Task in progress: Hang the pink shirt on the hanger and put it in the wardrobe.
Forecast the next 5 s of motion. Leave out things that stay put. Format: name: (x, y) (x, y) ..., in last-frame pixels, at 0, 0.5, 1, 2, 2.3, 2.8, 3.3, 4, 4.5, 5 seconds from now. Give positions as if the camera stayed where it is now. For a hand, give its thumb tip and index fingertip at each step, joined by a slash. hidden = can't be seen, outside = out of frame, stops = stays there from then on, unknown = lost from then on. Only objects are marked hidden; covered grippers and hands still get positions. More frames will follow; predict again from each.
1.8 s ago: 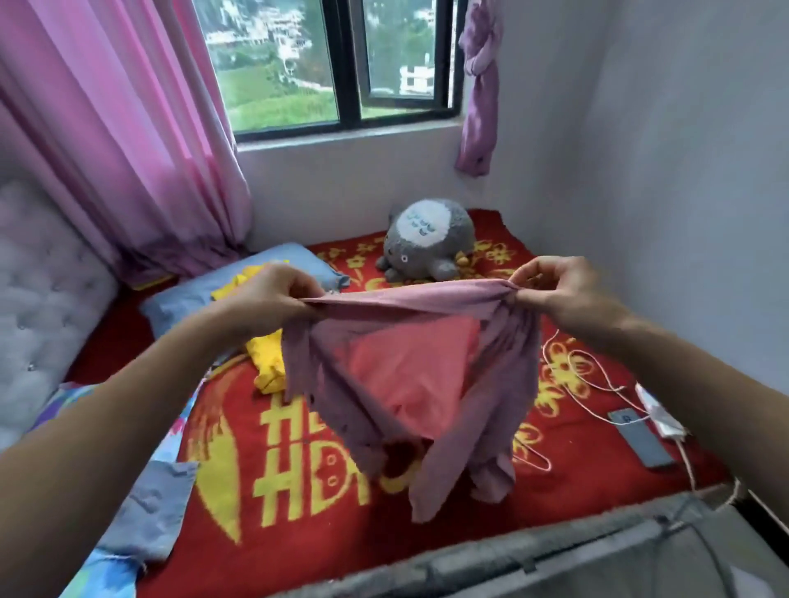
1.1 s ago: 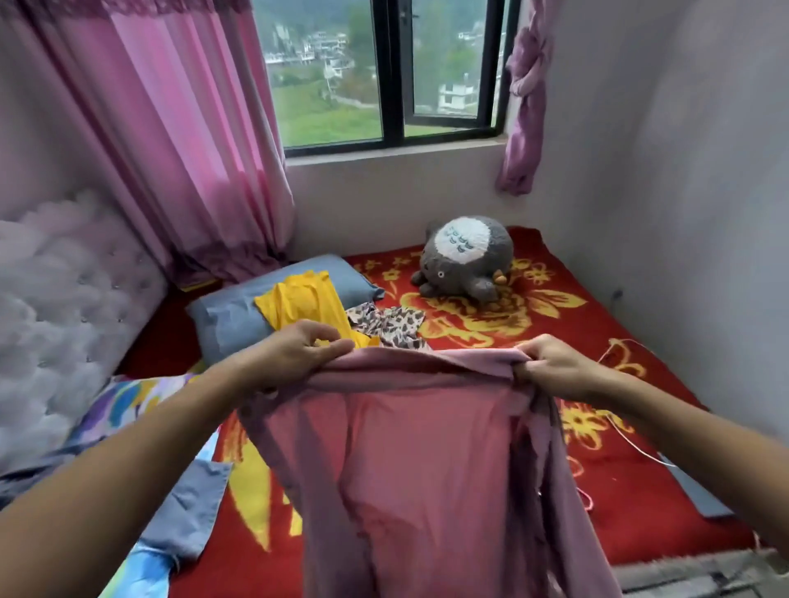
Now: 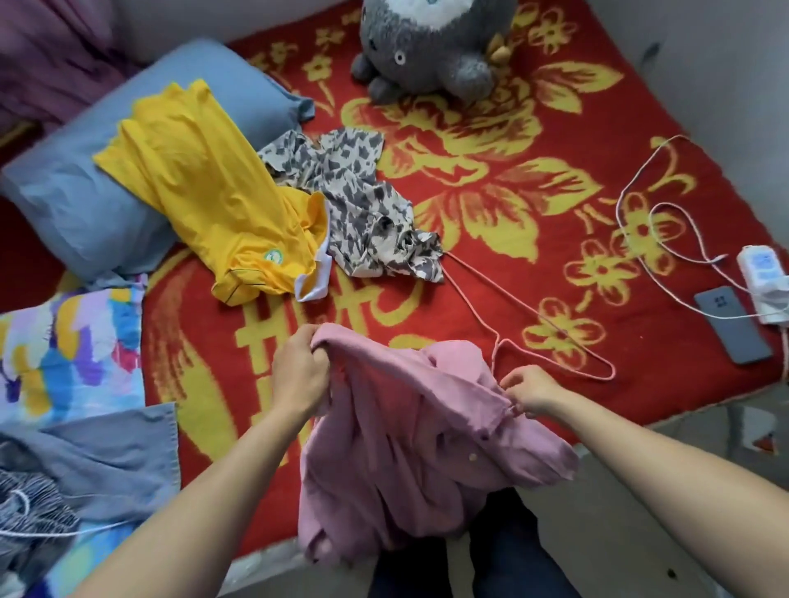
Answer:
pink button-up shirt: (413, 444) (425, 404) (420, 416) outside (304, 578) (267, 522) (280, 472) (180, 476) (8, 593) hidden
pale pink hanger: (524, 323) (504, 300) (496, 250) (295, 500) (256, 595) (139, 445) (138, 406) outside outside hidden
left hand: (318, 350)/(333, 340) (357, 346)/(349, 334) (286, 308)/(294, 315) (205, 387)/(205, 414) (157, 424)/(141, 433) (31, 350)/(23, 397) outside/(36, 335) outside unknown
right hand: (519, 404)/(502, 404) (501, 348)/(498, 322) (483, 245)/(486, 263) (345, 388)/(327, 396) (230, 419)/(263, 365) (353, 235)/(385, 261) (507, 218)/(522, 227) (426, 299)/(414, 223) unknown

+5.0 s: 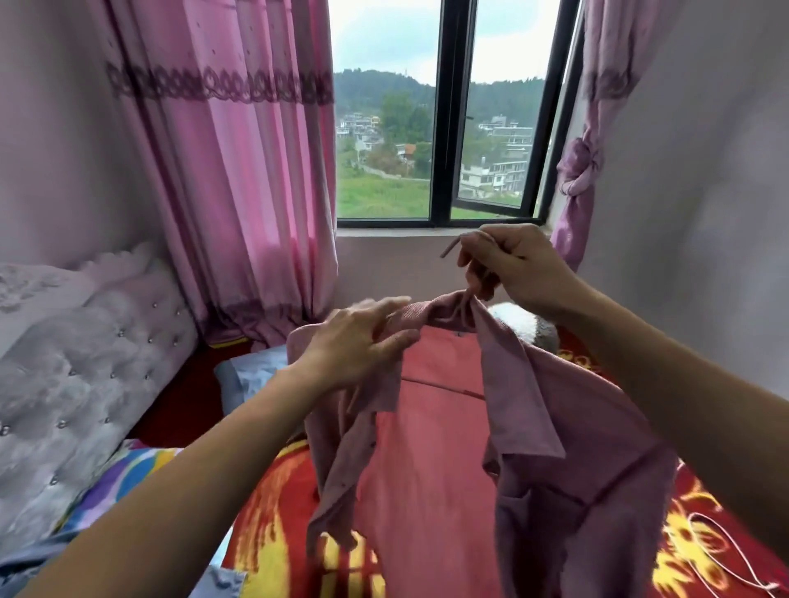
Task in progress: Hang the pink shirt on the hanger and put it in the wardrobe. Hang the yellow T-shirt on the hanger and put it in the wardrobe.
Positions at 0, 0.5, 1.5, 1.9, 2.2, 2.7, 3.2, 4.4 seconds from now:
pink button-up shirt: (475, 462) (422, 469) hidden hidden hidden hidden hidden hidden
pale pink hanger: (462, 308) (411, 308) hidden hidden hidden hidden hidden hidden
left hand: (414, 330)/(406, 313) (365, 307)/(338, 334) unknown
right hand: (464, 235)/(463, 265) (496, 320)/(487, 308) unknown

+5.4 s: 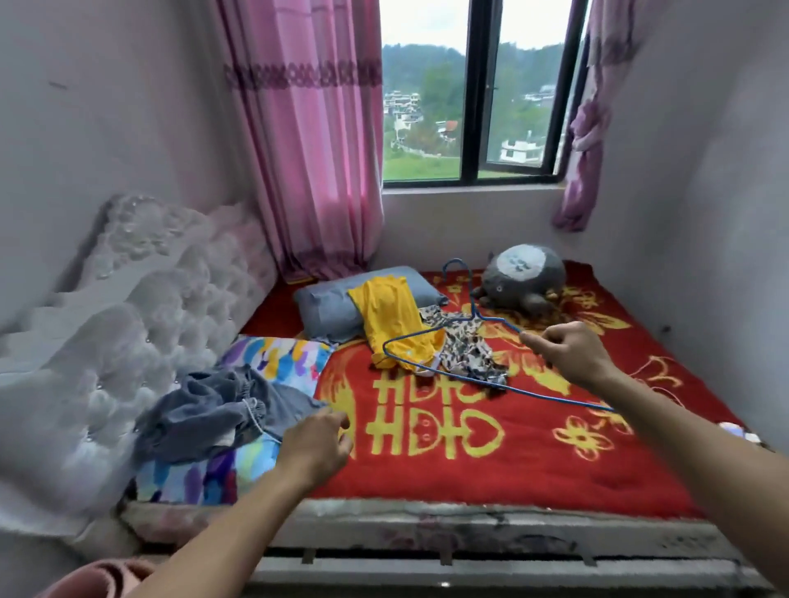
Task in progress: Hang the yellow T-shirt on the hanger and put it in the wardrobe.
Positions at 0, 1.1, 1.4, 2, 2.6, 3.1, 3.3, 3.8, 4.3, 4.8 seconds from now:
yellow T-shirt: (394, 321) (394, 321) (394, 321) (406, 343) (413, 360) (414, 368) (417, 367) (452, 365) (446, 376) (444, 424)
blue hanger: (481, 351) (496, 316) (489, 363) (470, 365) stops
left hand: (351, 428)/(349, 422) (426, 386)/(425, 391) (413, 406)/(413, 410) (395, 425)/(395, 428) (446, 384)/(458, 376) (424, 406)/(420, 405) (416, 394)/(415, 397) (413, 322)/(408, 328) (428, 285)/(413, 287) (412, 380)/(410, 383)
right hand: (521, 335)/(545, 363) (514, 338)/(513, 343) (497, 393)/(495, 394) (426, 375)/(426, 378) (466, 431)/(466, 439) (469, 441)/(469, 435) (482, 408)/(476, 400) (488, 324)/(485, 328) (504, 286)/(498, 290) (487, 396)/(486, 393)

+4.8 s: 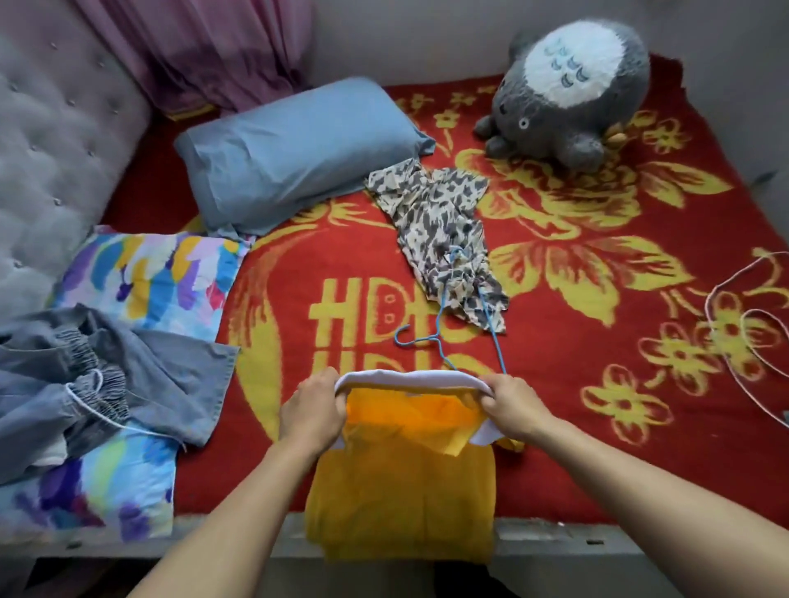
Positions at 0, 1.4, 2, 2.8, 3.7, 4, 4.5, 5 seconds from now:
yellow T-shirt: (404, 462) (401, 441) (397, 440) (388, 438) (389, 418) (391, 416) (383, 421) (381, 419)
blue hanger: (462, 321) (454, 334) (419, 385) (402, 403) (385, 383) (386, 381) (387, 386) (396, 366)
left hand: (343, 382)/(338, 388) (337, 349)/(343, 351) (360, 358)/(371, 373) (397, 394)/(388, 391) (340, 361)/(342, 373) (361, 370)/(354, 378) (376, 385)/(381, 387) (376, 379)/(374, 345)
right hand: (489, 400)/(487, 404) (460, 304)/(465, 324) (423, 370)/(431, 376) (425, 419)/(430, 396) (466, 383)/(463, 373) (484, 382)/(478, 369) (410, 391)/(412, 384) (422, 364)/(428, 368)

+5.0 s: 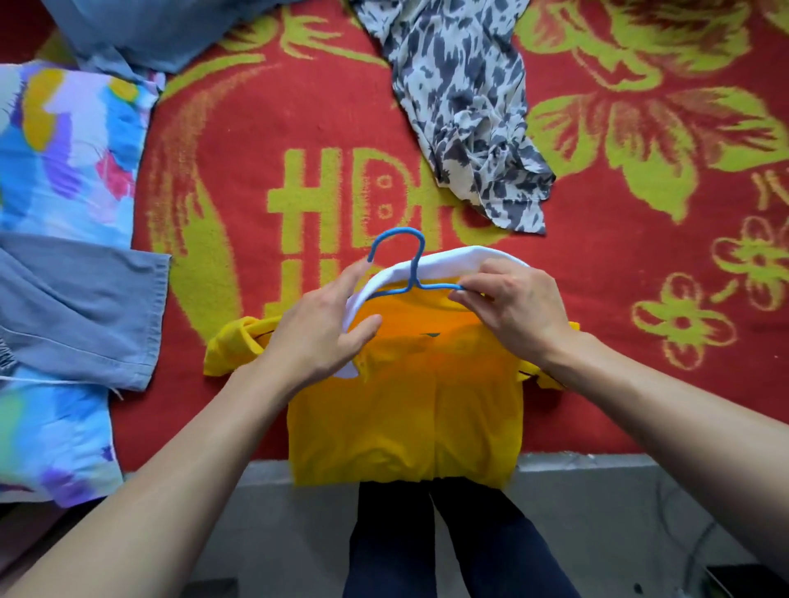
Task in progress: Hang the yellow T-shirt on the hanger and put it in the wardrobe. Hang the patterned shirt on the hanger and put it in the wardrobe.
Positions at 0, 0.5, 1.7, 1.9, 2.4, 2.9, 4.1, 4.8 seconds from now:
yellow T-shirt: (401, 388) (386, 351) hidden hidden hidden hidden hidden hidden
blue hanger: (413, 293) outside hidden hidden hidden hidden hidden hidden
left hand: (383, 315)/(377, 261) outside unknown
right hand: (453, 290)/(459, 294) (665, 31)/(615, 30) unknown

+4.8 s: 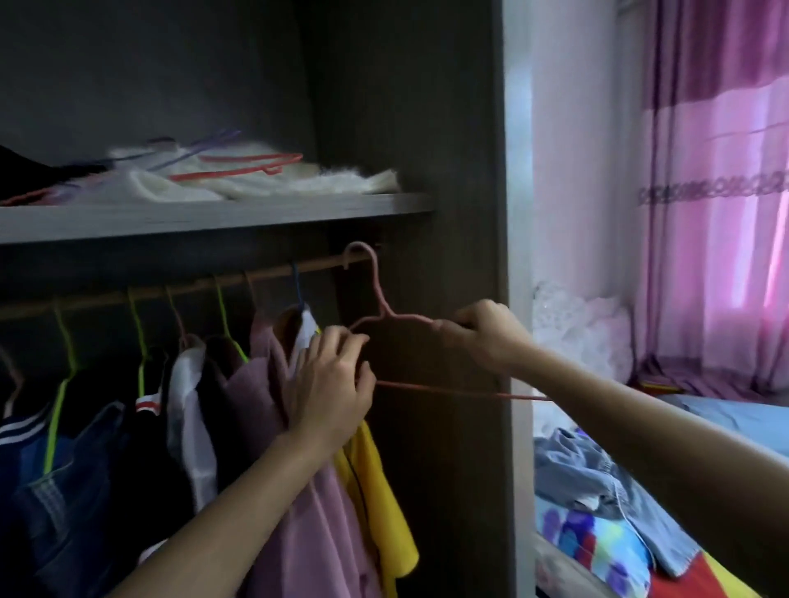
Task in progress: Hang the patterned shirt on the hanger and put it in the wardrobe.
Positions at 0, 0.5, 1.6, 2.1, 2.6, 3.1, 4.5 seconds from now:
coral pink hanger: (401, 345) (753, 482) outside outside outside outside outside
left hand: (367, 362)/(365, 337) (657, 472)/(659, 480) outside outside outside outside outside
right hand: (435, 319)/(461, 348) outside outside outside outside outside outside

